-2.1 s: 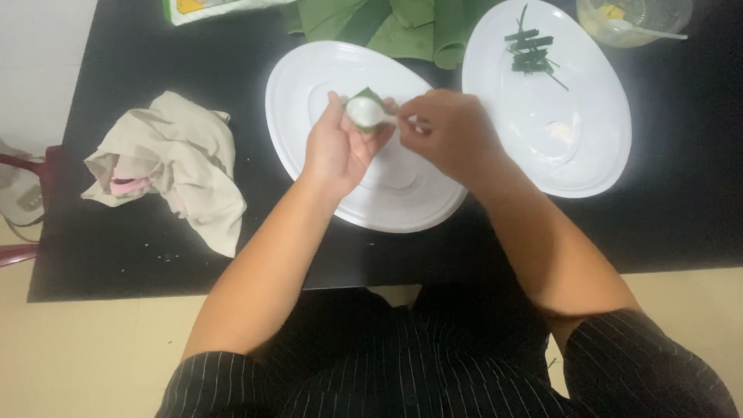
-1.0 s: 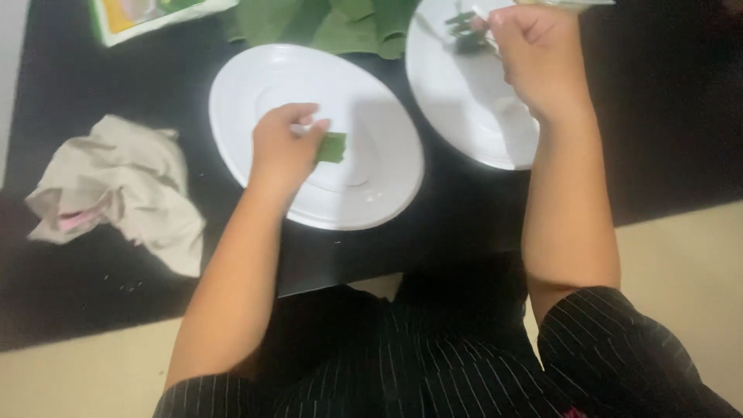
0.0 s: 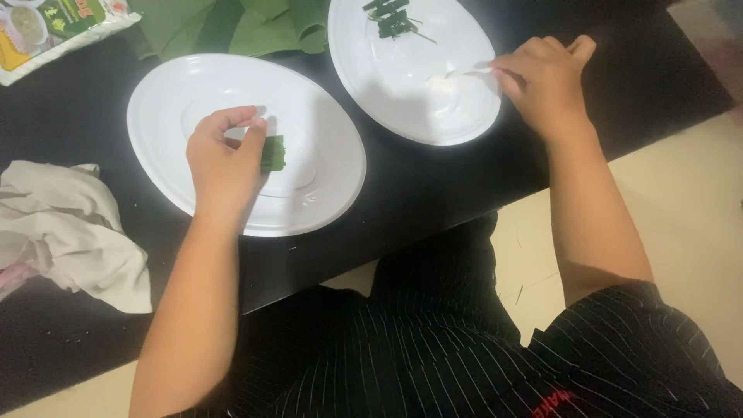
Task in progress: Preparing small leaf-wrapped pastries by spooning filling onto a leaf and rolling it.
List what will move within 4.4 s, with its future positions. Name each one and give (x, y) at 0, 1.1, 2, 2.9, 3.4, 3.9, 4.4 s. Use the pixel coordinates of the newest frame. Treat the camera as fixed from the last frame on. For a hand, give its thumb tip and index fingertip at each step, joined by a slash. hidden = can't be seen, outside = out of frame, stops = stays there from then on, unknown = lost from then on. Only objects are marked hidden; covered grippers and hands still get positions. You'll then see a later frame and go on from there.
white plastic spoon: (471, 72) (449, 80) (441, 82) (429, 100) (418, 100) (262, 124) (387, 86)
small white dough piece: hidden hidden hidden (417, 95) (414, 94) (253, 128) (226, 152)
left hand: (258, 122)/(260, 114) (257, 122)/(258, 113) (263, 121)/(266, 116) (266, 124)/(270, 119) (261, 123)/(273, 124) (163, 121)/(264, 96) (165, 124)/(234, 100)
right hand: (496, 71)/(491, 71) (471, 67)/(478, 75) (454, 78)/(466, 86) (437, 97)/(433, 101) (431, 88)/(430, 115) (302, 103)/(312, 113) (400, 78)/(410, 91)

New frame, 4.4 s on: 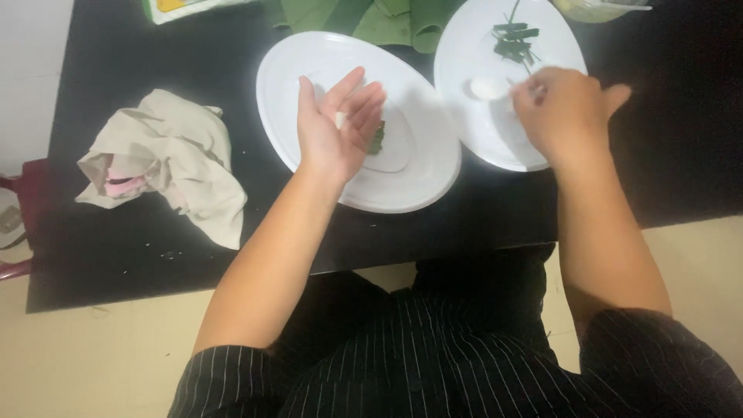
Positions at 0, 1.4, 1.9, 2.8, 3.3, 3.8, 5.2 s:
white plastic spoon: (510, 89) (554, 109) stops
small white dough piece: (340, 120) (363, 78) hidden hidden hidden hidden hidden
left hand: (301, 82)/(361, 74) (274, 72)/(359, 55) (254, 73)/(356, 37) (331, 95)/(379, 74) (306, 86)/(356, 80) (310, 87)/(353, 83) (346, 100)/(396, 80)
right hand: (513, 87)/(517, 102) (382, 82)/(366, 54) (342, 132)/(327, 77) (359, 113)/(337, 60) (377, 83)/(347, 50) (366, 91)/(350, 50) (369, 83)/(354, 38)

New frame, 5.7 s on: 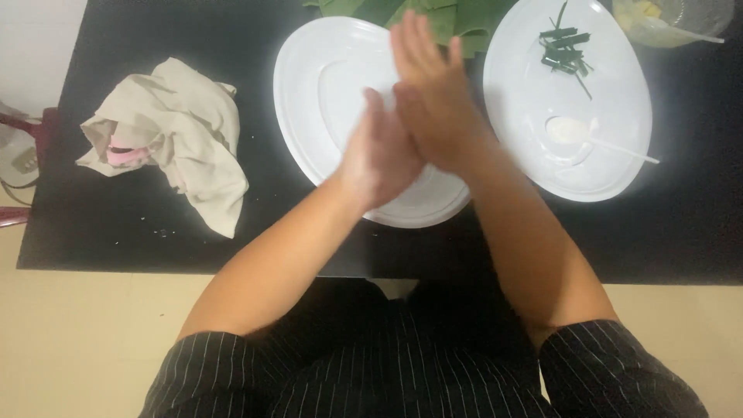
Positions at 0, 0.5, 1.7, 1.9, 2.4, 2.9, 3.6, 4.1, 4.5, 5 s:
small green banana leaf square: hidden hidden hidden hidden (383, 149) (383, 149) (383, 149) (381, 146) (408, 130) (431, 105)
small white dough piece: hidden hidden hidden hidden (354, 115) (369, 119) (384, 138) (383, 141) (400, 124) (401, 106)
left hand: (363, 87)/(422, 86) (362, 90)/(422, 83) (339, 74)/(386, 63) (323, 77)/(365, 47) (287, 71)/(368, 41) (298, 56)/(386, 40) (356, 83)/(360, 70) (349, 80)/(361, 81) (387, 104)/(404, 112) (383, 103)/(401, 97)
right hand: (395, 81)/(391, 27) (398, 83)/(387, 35) (358, 176)/(374, 75) (348, 159)/(351, 60) (370, 109)/(353, 68) (368, 115)/(370, 120) (384, 139)/(383, 125) (402, 125)/(398, 135) (416, 112)/(410, 118) (594, 136)/(614, 127)

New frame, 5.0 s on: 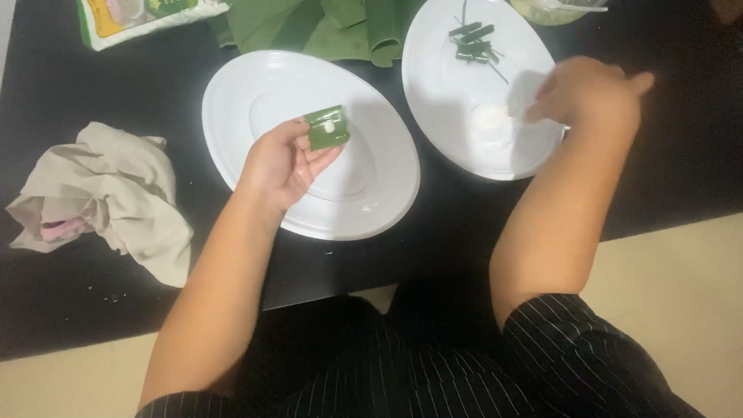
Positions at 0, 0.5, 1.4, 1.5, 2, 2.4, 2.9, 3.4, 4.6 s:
white plastic spoon: (518, 116) (501, 89) (300, 105) (299, 106) (300, 113) (302, 117) (304, 118) (306, 114) (332, 114)
small green banana leaf square: (326, 128) (308, 120) (247, 108) (247, 108) (237, 112) (241, 111) (238, 115) (240, 115) (282, 139)
small white dough piece: (329, 127) (311, 118) (277, 98) (277, 98) (278, 102) (283, 105) (287, 106) (284, 105) hidden
left hand: (308, 129)/(325, 119) (292, 118)/(310, 114) (246, 112)/(259, 99) (249, 116)/(262, 104) (226, 105)/(257, 84) (222, 107)/(260, 80) (238, 108)/(266, 82) (216, 100)/(265, 82) (304, 123)/(317, 103)
right hand: (516, 119)/(533, 107) (505, 107)/(517, 101) (327, 124)/(317, 108) (327, 124)/(315, 109) (338, 125)/(315, 110) (341, 127)/(316, 117) (347, 127)/(321, 122) (351, 117)/(318, 112) (377, 92)/(345, 117)

